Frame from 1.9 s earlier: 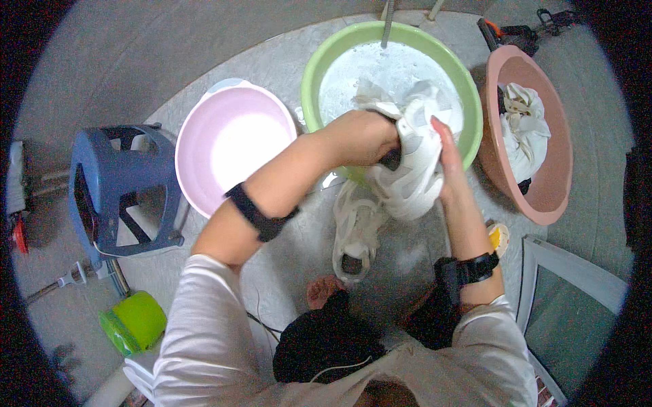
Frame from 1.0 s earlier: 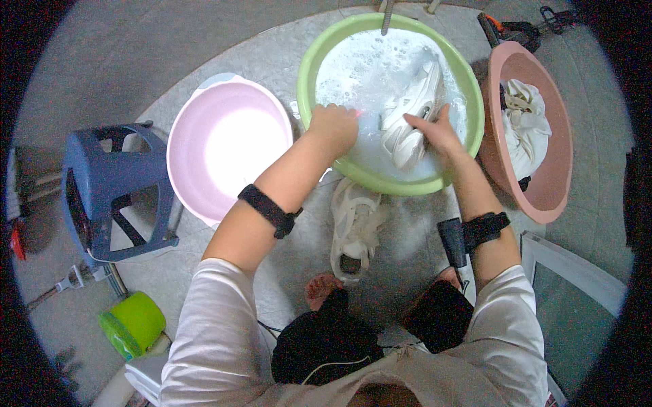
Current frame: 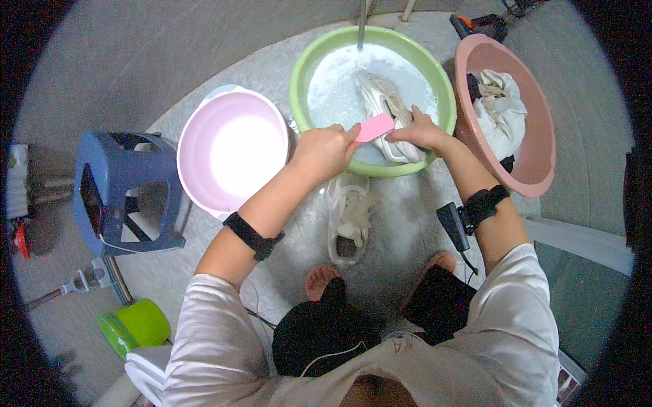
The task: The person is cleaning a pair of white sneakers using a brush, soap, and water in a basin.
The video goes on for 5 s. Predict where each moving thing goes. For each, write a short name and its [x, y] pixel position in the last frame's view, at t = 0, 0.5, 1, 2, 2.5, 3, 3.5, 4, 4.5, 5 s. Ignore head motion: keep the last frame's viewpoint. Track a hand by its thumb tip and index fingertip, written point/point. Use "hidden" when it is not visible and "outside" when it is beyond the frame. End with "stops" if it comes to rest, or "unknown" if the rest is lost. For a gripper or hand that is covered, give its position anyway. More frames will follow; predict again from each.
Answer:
white sneaker: [389, 117] [375, 115] [376, 116] [370, 113] [368, 113] [372, 117] [368, 110] [371, 106] [365, 110] [372, 109]
pink scrub brush: [373, 128] [373, 134] [369, 131] [360, 129] [359, 136] [361, 141] [357, 123] [365, 107] [341, 118] [354, 118]
left hand: [357, 141]/[355, 129] [364, 146]/[366, 137] [367, 127]/[357, 123] [360, 133]/[353, 149] [359, 139]/[350, 155] [371, 120]/[366, 137] [362, 126]/[335, 143] [367, 117]/[361, 103] [345, 133]/[340, 129] [346, 127]/[339, 121]
right hand: [389, 138]/[416, 108] [393, 149]/[414, 109] [389, 151]/[408, 111] [381, 144]/[407, 112] [382, 146]/[404, 110] [383, 150]/[401, 113] [384, 151]/[404, 107] [380, 147]/[401, 112] [376, 119]/[365, 130] [385, 116]/[388, 128]

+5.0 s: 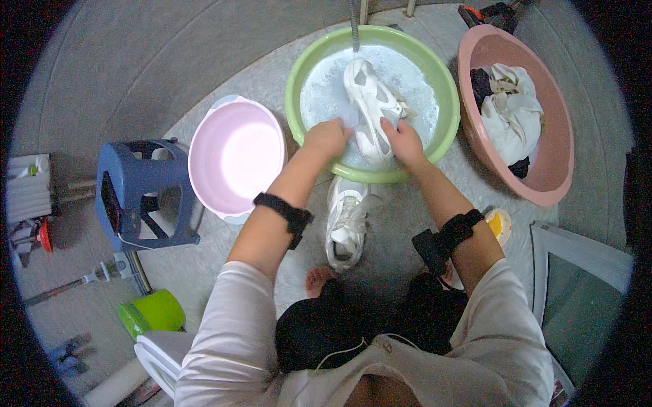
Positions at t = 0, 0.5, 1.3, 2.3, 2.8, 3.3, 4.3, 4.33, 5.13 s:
white sneaker: [372, 110] [384, 115] [398, 124] [405, 123] [387, 123] [396, 134] [392, 109] [392, 109] [407, 124]
pink scrub brush: [351, 121] [364, 121] [379, 149] [392, 133] [391, 146] [389, 109] [334, 88] [328, 89] [361, 105]
left hand: [344, 130]/[339, 123] [360, 133]/[358, 120] [374, 170]/[372, 150] [388, 162]/[386, 145] [390, 161]/[395, 135] [385, 116]/[382, 105] [354, 93]/[370, 118] [354, 90]/[370, 114] [381, 111]/[373, 117]
right hand: [384, 117]/[391, 128] [383, 116]/[383, 131] [397, 120]/[391, 132] [419, 118]/[392, 121] [423, 115]/[388, 115] [404, 122]/[381, 134] [437, 105]/[398, 101] [434, 106]/[396, 103] [446, 113]/[424, 121]

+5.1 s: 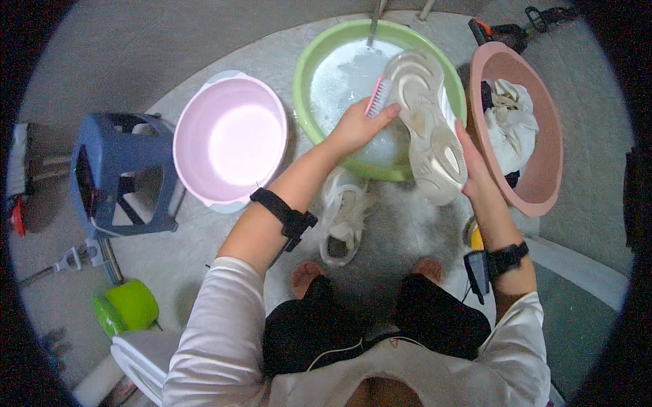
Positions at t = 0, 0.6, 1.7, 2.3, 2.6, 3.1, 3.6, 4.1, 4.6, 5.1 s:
white sneaker: [426, 124] [477, 199] [469, 232] stops
pink scrub brush: [377, 98] [380, 122] [415, 176] [430, 199] [433, 200] [451, 196] [453, 193] [454, 178] [455, 201] [420, 195]
yellow soap bar: [477, 239] hidden [478, 232] [488, 231] [486, 230] [496, 230] [464, 227] [455, 213] [458, 220] [478, 239]
left hand: [400, 108]/[385, 112] [395, 130]/[382, 130] [417, 174]/[407, 170] [430, 200]/[420, 195] [431, 202]/[422, 197] [449, 205]/[442, 201] [453, 196]/[448, 186] [448, 194]/[455, 178] [449, 205]/[454, 191] [419, 201]/[422, 184]
right hand: [458, 120]/[433, 123] [507, 230]/[503, 211] [466, 238]/[482, 219] [480, 227]/[485, 215] [480, 226]/[484, 217] [511, 227]/[500, 217] [457, 231]/[442, 199] [434, 219]/[434, 200] [446, 215]/[448, 200] [483, 228]/[482, 227]

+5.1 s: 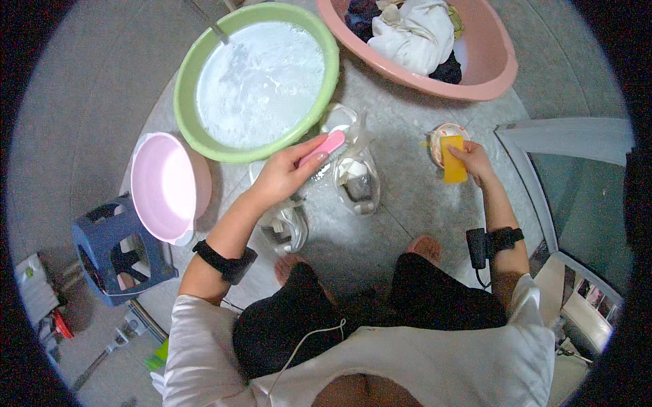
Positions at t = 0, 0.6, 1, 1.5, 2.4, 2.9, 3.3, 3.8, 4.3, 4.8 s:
white sneaker: [351, 160] [349, 160] [348, 154] [389, 138] [388, 140] [392, 131] [393, 130] [394, 140] [393, 145] [388, 142]
pink scrub brush: [325, 148] [314, 136] [320, 126] [352, 143] [368, 148] [391, 159] [388, 161] [375, 123] [370, 149] [385, 160]
left hand: [324, 154]/[326, 135] [309, 143]/[307, 124] [320, 146]/[312, 125] [353, 154]/[343, 131] [372, 170]/[370, 147] [378, 165]/[373, 143] [382, 171]/[379, 147] [373, 143]/[363, 124] [373, 166]/[365, 145] [375, 166]/[369, 146]
right hand: [455, 143]/[456, 143] [340, 203]/[346, 180] [357, 170]/[364, 152] [394, 124]/[371, 140] [390, 123]/[366, 131] [399, 120]/[379, 125] [397, 120]/[376, 126] [411, 113]/[374, 123] [396, 126]/[379, 135] [398, 130]/[388, 139]

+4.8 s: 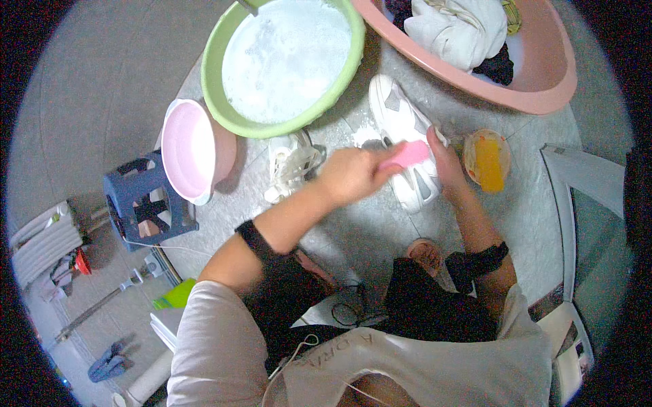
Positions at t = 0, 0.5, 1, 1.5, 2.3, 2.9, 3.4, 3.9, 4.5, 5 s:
white sneaker: [404, 140] [404, 134] [405, 146] [411, 142] [384, 129] [410, 143] [421, 152] [425, 162] [406, 154] [394, 154]
pink scrub brush: [407, 156] [407, 171] [362, 133] [366, 166] [336, 158] [371, 143] [384, 153] [356, 139] [349, 147] [333, 155]
left hand: [394, 161]/[394, 138] [390, 173]/[394, 151] [351, 149]/[352, 125] [348, 183]/[360, 163] [327, 185]/[333, 163] [360, 161]/[369, 140] [383, 158]/[391, 147] [346, 153]/[356, 135] [336, 160]/[345, 146] [318, 166]/[329, 149]
right hand: [432, 125]/[423, 133] [424, 122]/[425, 126] [425, 125]/[420, 129] [425, 126]/[423, 127] [387, 130]/[394, 134] [403, 152]/[422, 150] [410, 160]/[422, 155] [431, 167]/[431, 159] [429, 165]/[422, 157] [413, 163]/[409, 169]

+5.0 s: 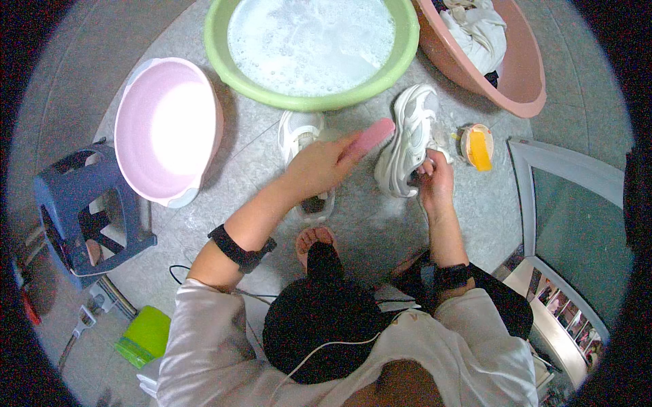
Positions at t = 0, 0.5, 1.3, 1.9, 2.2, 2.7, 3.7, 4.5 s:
white sneaker: [411, 140] [412, 145] [378, 149] [388, 168] [375, 162] [409, 150] [395, 157] [393, 165]
pink scrub brush: [372, 137] [378, 138] [374, 127] [387, 147] [424, 162] [437, 121] [384, 120] [399, 129]
left hand: [362, 148]/[360, 132] [369, 151]/[363, 136] [359, 139]/[355, 121] [366, 152]/[365, 140] [396, 161]/[399, 146] [410, 130]/[405, 110] [386, 140]/[388, 120] [395, 160]/[397, 139]
right hand: [431, 149]/[426, 154] [448, 139]/[421, 128] [388, 149]/[380, 147] [379, 178]/[384, 168] [373, 178]/[383, 164] [415, 161]/[416, 143] [418, 130]/[400, 129] [417, 132]/[396, 127]

